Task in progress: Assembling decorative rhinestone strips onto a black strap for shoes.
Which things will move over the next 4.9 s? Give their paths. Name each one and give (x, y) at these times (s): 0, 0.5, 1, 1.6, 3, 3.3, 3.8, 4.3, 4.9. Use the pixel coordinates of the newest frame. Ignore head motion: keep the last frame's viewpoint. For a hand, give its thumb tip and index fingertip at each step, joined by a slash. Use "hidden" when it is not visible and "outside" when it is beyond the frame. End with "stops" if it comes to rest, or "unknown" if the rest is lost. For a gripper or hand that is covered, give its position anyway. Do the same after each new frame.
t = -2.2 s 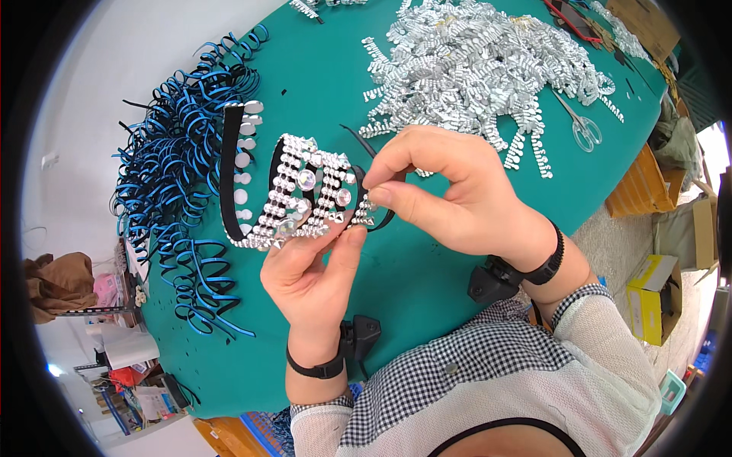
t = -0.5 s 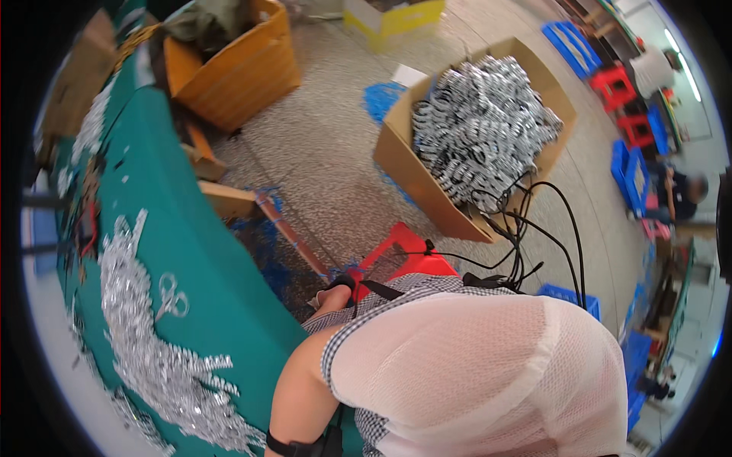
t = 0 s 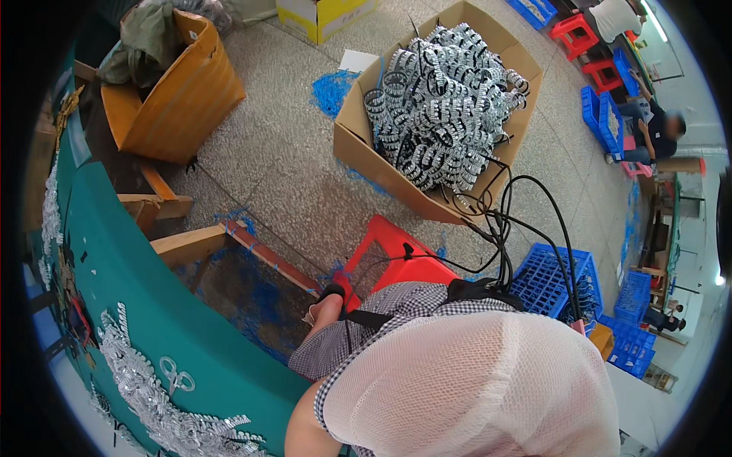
short rhinestone strip: (248, 446) (248, 446) (248, 446) (248, 446) (248, 446) (250, 438) outside outside outside
right hand: outside outside outside outside outside (230, 410)/(231, 416) outside outside outside

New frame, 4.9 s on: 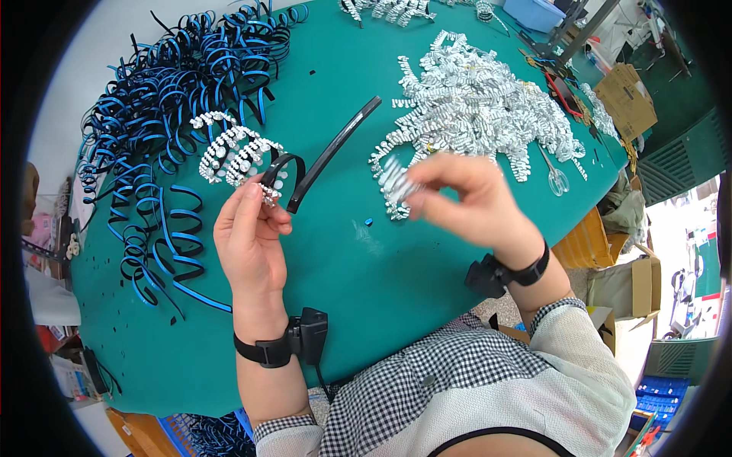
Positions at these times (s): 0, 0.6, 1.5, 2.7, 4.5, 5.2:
black spiral strap with rhinestones: (246, 158) (249, 160) (215, 165) (213, 162) (201, 168) (197, 173)
long rhinestone strip: (383, 189) (383, 189) (439, 57) (477, 49) (401, 226) (383, 217)
short rhinestone strip: (397, 183) (458, 190) (463, 191) (463, 191) (463, 191) hidden
left hand: (250, 186)/(264, 173) (253, 186)/(264, 182) (225, 187)/(234, 177) (227, 184)/(236, 180) (215, 185)/(224, 177) (215, 188)/(224, 179)
right hand: (413, 202)/(403, 183) (451, 181)/(454, 178) (467, 20)/(434, 27) (513, 31)/(478, 12) (473, 239)/(458, 221) (355, 183)/(362, 175)

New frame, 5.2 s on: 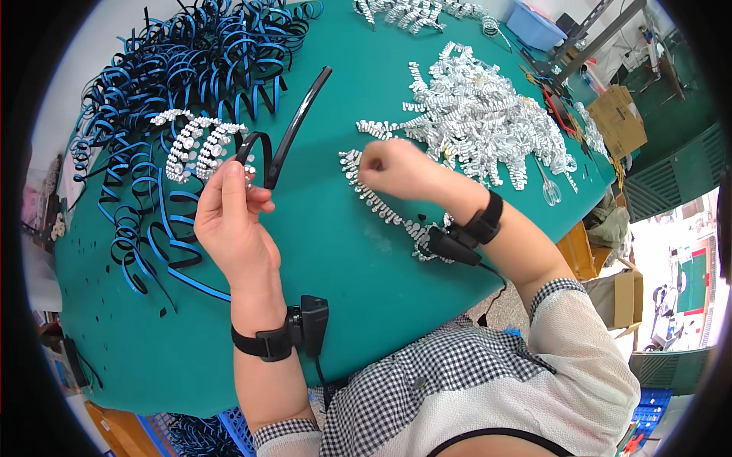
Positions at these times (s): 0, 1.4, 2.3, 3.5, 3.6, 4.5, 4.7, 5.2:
black spiral strap with rhinestones: (213, 149) (271, 145) (283, 148) (340, 158) (344, 159) (356, 168) stops
long rhinestone strip: (391, 215) (363, 200) (379, 210) (419, 199) stops
left hand: (231, 166)/(240, 159) (288, 161)/(299, 150) (324, 174)/(311, 150) (360, 204)/(363, 194) (364, 206)/(368, 195) (372, 213)/(377, 202) stops
right hand: (365, 179)/(371, 172) (383, 196)/(359, 196) (400, 208)/(384, 202) (412, 205)/(404, 205) (411, 204)/(404, 205) (403, 204)/(404, 205) stops

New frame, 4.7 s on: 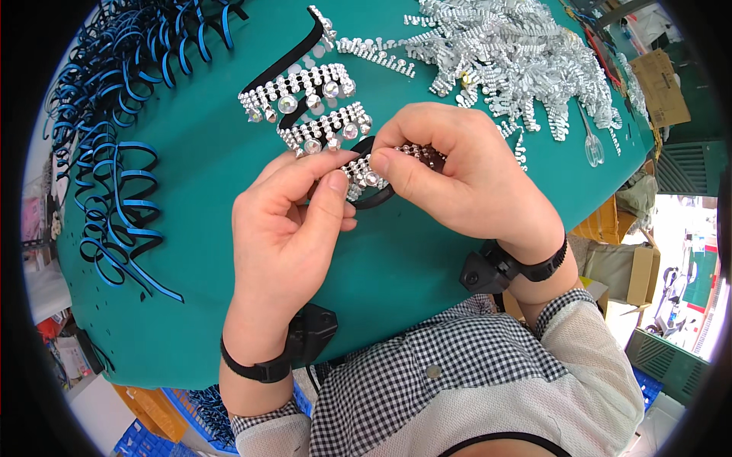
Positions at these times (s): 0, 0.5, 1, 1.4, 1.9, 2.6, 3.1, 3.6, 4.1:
black spiral strap with rhinestones: (312, 110) (313, 111) (316, 111) (316, 115) (314, 112) (322, 113) (308, 112) (308, 110) (301, 124)
long rhinestone strip: (412, 154) (411, 156) (412, 160) (413, 166) (417, 156) (423, 158) (419, 156) (433, 153) (453, 166)
left hand: (337, 176)/(350, 157) (342, 180)/(352, 157) (353, 182)/(356, 157) (359, 179)/(352, 163) (348, 180)/(350, 165) (350, 195)/(357, 170) (345, 185)/(349, 166) (341, 189)/(335, 175) (335, 211)/(323, 192)
right hand: (386, 161)/(392, 160) (387, 161)/(393, 160) (383, 165)/(392, 161) (377, 169)/(384, 160) (379, 171)/(388, 153) (384, 176)/(394, 154) (375, 169)/(397, 147) (402, 168)/(401, 148) (434, 186)/(436, 167)

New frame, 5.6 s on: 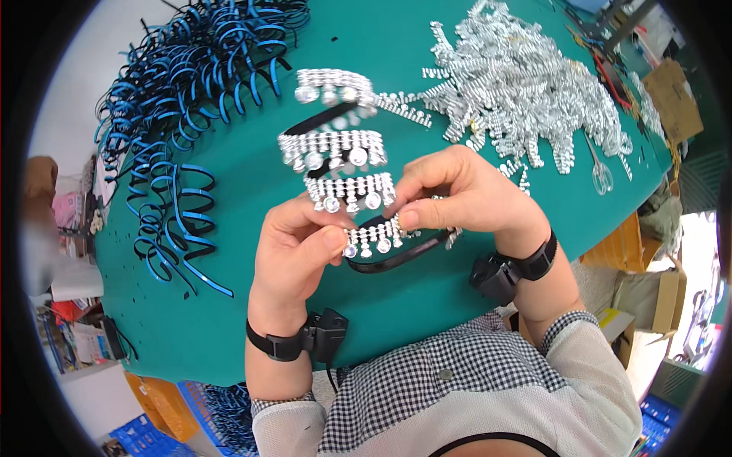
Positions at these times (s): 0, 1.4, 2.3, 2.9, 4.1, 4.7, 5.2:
black spiral strap with rhinestones: (341, 169) (365, 168) (372, 158) (366, 170) (365, 149) (358, 153) (337, 164)
long rhinestone strip: (414, 228) (421, 234) (439, 212) (430, 228) (446, 211) (434, 236) (431, 246)
left hand: (336, 233)/(346, 222) (359, 234)/(364, 231) (356, 238)/(373, 187) (363, 237)/(374, 220) (355, 221)/(349, 184) (372, 216)/(370, 190) (372, 221)/(370, 207)
right hand: (403, 222)/(391, 210) (416, 225)/(412, 218) (437, 190)/(424, 185) (426, 210)/(419, 206) (426, 180)/(417, 186) (387, 206)/(394, 199) (389, 210)/(386, 203)

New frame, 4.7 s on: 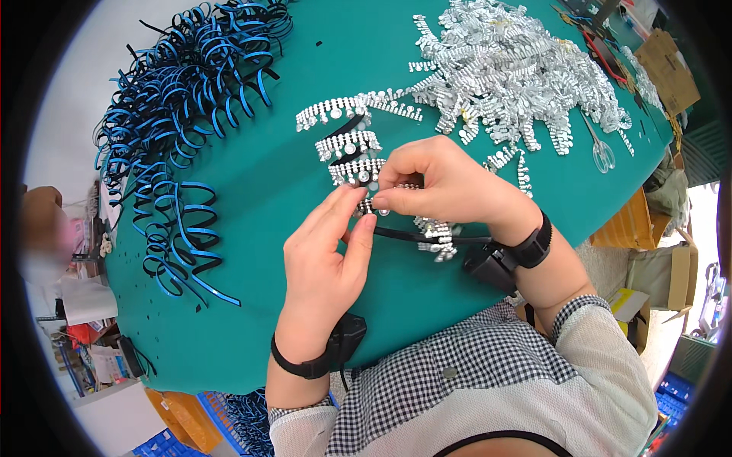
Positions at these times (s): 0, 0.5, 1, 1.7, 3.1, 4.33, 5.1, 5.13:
black spiral strap with rhinestones: (349, 154) (329, 168) (211, 184) (198, 175) (286, 163) (317, 176) (323, 189) (322, 190)
long rhinestone strip: (432, 231) (430, 241) (341, 203) (379, 169) (407, 189) (405, 274) (429, 215) (429, 217)
left hand: (368, 216)/(363, 191) (369, 221)/(366, 207) (281, 203)/(270, 194) (249, 214)/(244, 203) (344, 216)/(339, 195) (355, 232)/(359, 211) (366, 264)/(369, 241) (366, 264)/(368, 241)
right hand: (382, 204)/(390, 196) (384, 208)/(381, 201) (363, 259)/(348, 196) (463, 206)/(469, 209) (401, 222)/(386, 169) (422, 283)/(436, 272) (447, 208)/(457, 206) (447, 209)/(457, 206)

